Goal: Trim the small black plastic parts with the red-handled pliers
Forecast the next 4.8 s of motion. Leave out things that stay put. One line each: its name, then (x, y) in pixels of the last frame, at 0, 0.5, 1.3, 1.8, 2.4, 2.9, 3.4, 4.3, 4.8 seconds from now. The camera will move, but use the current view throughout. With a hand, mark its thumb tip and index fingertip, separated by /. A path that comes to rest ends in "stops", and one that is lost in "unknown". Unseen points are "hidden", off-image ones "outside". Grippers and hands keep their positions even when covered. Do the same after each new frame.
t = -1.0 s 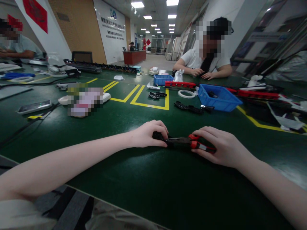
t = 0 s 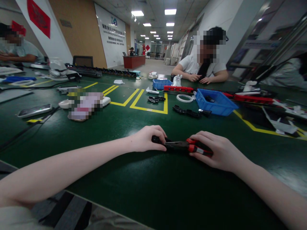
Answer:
right hand: (192, 152)/(190, 141) (193, 150)/(191, 138) (192, 151)/(190, 139) (192, 151)/(189, 139) (194, 150)/(191, 139) (192, 149)/(191, 136) (191, 151)/(190, 139) (193, 150)/(192, 139) (194, 148)/(188, 133)

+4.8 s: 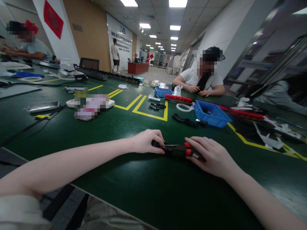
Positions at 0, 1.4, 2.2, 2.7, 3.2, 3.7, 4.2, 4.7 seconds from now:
right hand: (190, 154)/(185, 140) (183, 156)/(185, 146) (183, 157)/(186, 148) (186, 155)/(184, 144) (191, 147)/(190, 147) stops

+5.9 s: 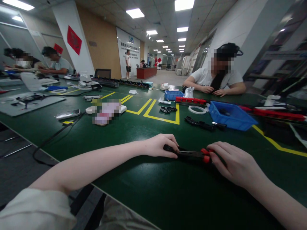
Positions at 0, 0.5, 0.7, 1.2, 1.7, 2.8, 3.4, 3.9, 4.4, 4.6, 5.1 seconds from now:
right hand: (210, 153)/(207, 150) (212, 153)/(209, 149) (213, 153)/(209, 151) (211, 153)/(208, 152) (213, 153)/(208, 151) (210, 155)/(207, 155) (211, 154)/(208, 154) (200, 164)/(200, 151) (204, 165)/(207, 156) (204, 162)/(207, 152) (201, 163)/(204, 153)

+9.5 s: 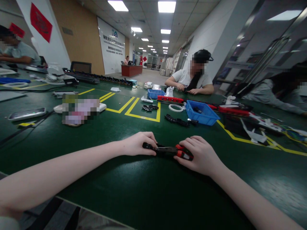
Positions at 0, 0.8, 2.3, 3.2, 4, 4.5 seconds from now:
left hand: (155, 155)/(157, 152) (157, 150)/(161, 147) (156, 120)/(153, 121) (154, 155)/(156, 153) stops

